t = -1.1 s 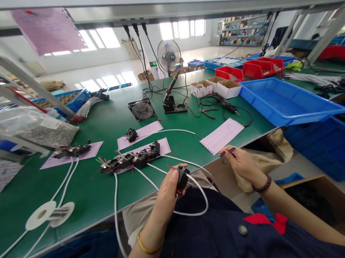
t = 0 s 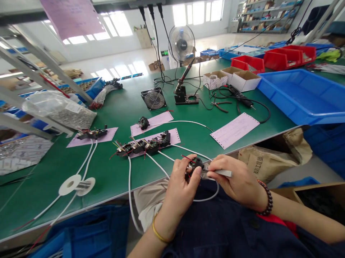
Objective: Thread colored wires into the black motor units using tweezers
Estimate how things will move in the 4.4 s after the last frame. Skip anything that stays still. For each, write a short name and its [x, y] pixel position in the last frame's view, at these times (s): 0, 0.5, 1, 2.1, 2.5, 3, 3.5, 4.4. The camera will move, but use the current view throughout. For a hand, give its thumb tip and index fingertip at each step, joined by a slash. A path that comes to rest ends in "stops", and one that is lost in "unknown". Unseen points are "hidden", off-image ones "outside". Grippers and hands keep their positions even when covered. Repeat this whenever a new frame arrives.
small flat metal wrench: [218, 171] [224, 155] [225, 164] [215, 157] [220, 167] [223, 161] [219, 156] [221, 156]
left hand: [197, 167]/[197, 158] [199, 169]/[200, 156] [199, 169]/[199, 158] [201, 172]/[202, 159] [199, 168]/[197, 158] [197, 167]/[196, 157] [199, 170]/[200, 160] [202, 171]/[203, 162]
right hand: [210, 175]/[210, 177] [221, 151]/[217, 160] [222, 166]/[216, 169] [216, 145]/[213, 159] [210, 166]/[211, 168] [220, 163]/[215, 166] [215, 155]/[212, 163] [220, 152]/[215, 163]

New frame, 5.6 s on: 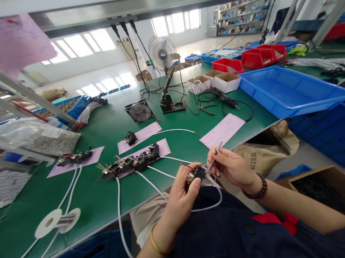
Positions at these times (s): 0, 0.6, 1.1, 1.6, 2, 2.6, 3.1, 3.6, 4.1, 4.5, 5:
small flat metal wrench: [214, 159] [236, 143] [238, 143] [283, 118] [271, 124] [243, 144] [220, 154] [206, 172] [203, 177] [202, 180] [194, 190]
black motor unit with white cable: [196, 176] [212, 156] [213, 157] [212, 133] [218, 125] [211, 119] stops
black motor unit with white cable: [153, 152] [153, 152] [153, 152] [153, 152] [153, 152] [158, 156] [163, 161] [179, 178] [180, 176] [180, 175] [177, 174]
left hand: [198, 177]/[200, 166] [215, 158]/[215, 150] [216, 159]/[217, 151] [215, 133]/[212, 129] [220, 126]/[216, 121] unknown
right hand: [213, 151]/[210, 163] [238, 136]/[229, 149] [241, 136]/[231, 150] [287, 112]/[273, 123] [272, 116]/[262, 126] [238, 142]/[238, 145] [217, 154]/[215, 159] [202, 175]/[199, 178] [197, 179]/[195, 181] [195, 185]/[195, 186] [187, 186]/[188, 190]

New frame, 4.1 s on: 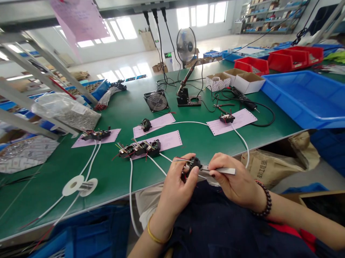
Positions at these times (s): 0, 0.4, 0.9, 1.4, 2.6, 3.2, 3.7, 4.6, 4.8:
small flat metal wrench: [219, 171] [217, 173] [205, 181] [220, 156] [216, 172] [215, 172] [210, 140] [212, 134] [210, 139]
black motor unit with white cable: [192, 166] [192, 166] [189, 165] [191, 167] [192, 168] [190, 167] [196, 148] [200, 140] [202, 140]
left hand: [194, 168]/[194, 157] [193, 168]/[192, 156] [192, 164]/[190, 155] [192, 170]/[192, 157] [195, 169]/[193, 158] [194, 169]/[191, 157] [196, 157]/[196, 147] [202, 149]/[201, 140] [202, 150]/[202, 141]
right hand: [213, 170]/[209, 173] [211, 176]/[208, 177] [200, 176]/[199, 181] [218, 153]/[214, 158] [214, 175]/[210, 176] [210, 177]/[208, 177] [210, 132]/[208, 144] [209, 131]/[209, 139] [210, 129]/[210, 140]

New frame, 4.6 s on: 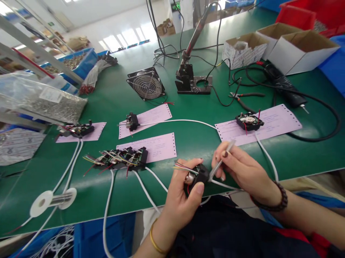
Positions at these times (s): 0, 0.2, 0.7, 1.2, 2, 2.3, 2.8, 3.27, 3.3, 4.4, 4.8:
small flat metal wrench: [222, 160] [217, 168] [217, 250] [223, 236] [239, 242] outside outside [230, 248] [230, 248] [214, 213] [266, 202]
black motor unit with white cable: [198, 177] [201, 187] [175, 222] outside outside outside outside outside outside outside [159, 166]
left hand: [201, 182]/[202, 162] [201, 191]/[203, 168] [189, 201]/[190, 178] [173, 224]/[180, 192] [187, 246]/[193, 202] [188, 233]/[192, 199] [190, 234]/[194, 204] [192, 250]/[198, 215] [192, 251]/[198, 215] [187, 222]/[193, 193] [177, 150]/[171, 137]
right hand: [217, 157]/[216, 166] [220, 154]/[217, 165] [206, 243]/[203, 237] [217, 235]/[210, 229] [238, 243]/[227, 233] outside outside [234, 250]/[224, 244] [233, 251]/[224, 244] [216, 212]/[213, 204] [281, 202]/[257, 194]

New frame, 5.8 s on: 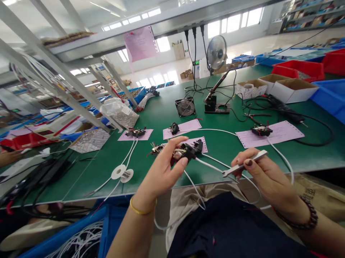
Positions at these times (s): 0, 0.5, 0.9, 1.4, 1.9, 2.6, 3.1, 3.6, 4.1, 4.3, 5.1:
small flat metal wrench: [244, 163] [246, 185] [231, 172] [239, 171] [243, 184] [233, 171] [236, 196] [244, 169] [239, 173] [237, 172] [234, 173]
black motor unit with white cable: [185, 153] [210, 179] [216, 185] [212, 186] [212, 183] [214, 187] [210, 180] [210, 185] [214, 187] stops
left hand: [186, 157]/[188, 139] [210, 180]/[211, 166] [215, 191]/[219, 173] [213, 188]/[216, 172] [213, 187]/[215, 172] [213, 189]/[215, 174] [210, 183]/[210, 171] [210, 187]/[213, 173] [214, 191]/[218, 176] stops
right hand: [245, 160]/[238, 167] [237, 188]/[233, 190] [232, 158]/[232, 171] [232, 171]/[230, 180] [233, 179]/[230, 183] [228, 165]/[228, 176] [232, 196]/[228, 196] [240, 162]/[237, 173] [237, 166]/[234, 178] [237, 162]/[234, 175] [235, 161]/[232, 175]

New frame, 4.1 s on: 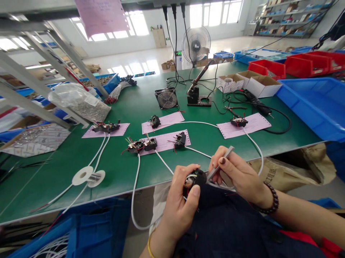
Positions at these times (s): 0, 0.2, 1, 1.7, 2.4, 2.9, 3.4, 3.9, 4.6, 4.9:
small flat metal wrench: [220, 163] [218, 163] [216, 164] [218, 165] [278, 139] [264, 146] [261, 147] [225, 167] [220, 154] [226, 176]
black motor unit with white cable: [196, 180] [197, 181] [195, 181] [196, 184] [173, 158] [164, 142] stops
black motor unit with white cable: [150, 144] [150, 144] [150, 144] [150, 144] [150, 144] [150, 144] [142, 131] [187, 168] [192, 173] [193, 173]
left hand: [197, 184]/[200, 169] [197, 186]/[202, 169] [196, 186]/[201, 169] [197, 189]/[203, 170] [175, 163]/[175, 143] [160, 143]/[158, 124] [148, 140]/[140, 117] [189, 167]/[191, 157] [194, 173]/[196, 163] [196, 175]/[197, 165]
right hand: [218, 157]/[215, 169] [218, 153]/[215, 166] [217, 152]/[214, 166] [217, 154]/[215, 167] [284, 137]/[271, 143] [266, 136]/[261, 144] [257, 142]/[251, 149] [221, 169]/[218, 174] [218, 147]/[216, 158] [218, 172]/[214, 177]

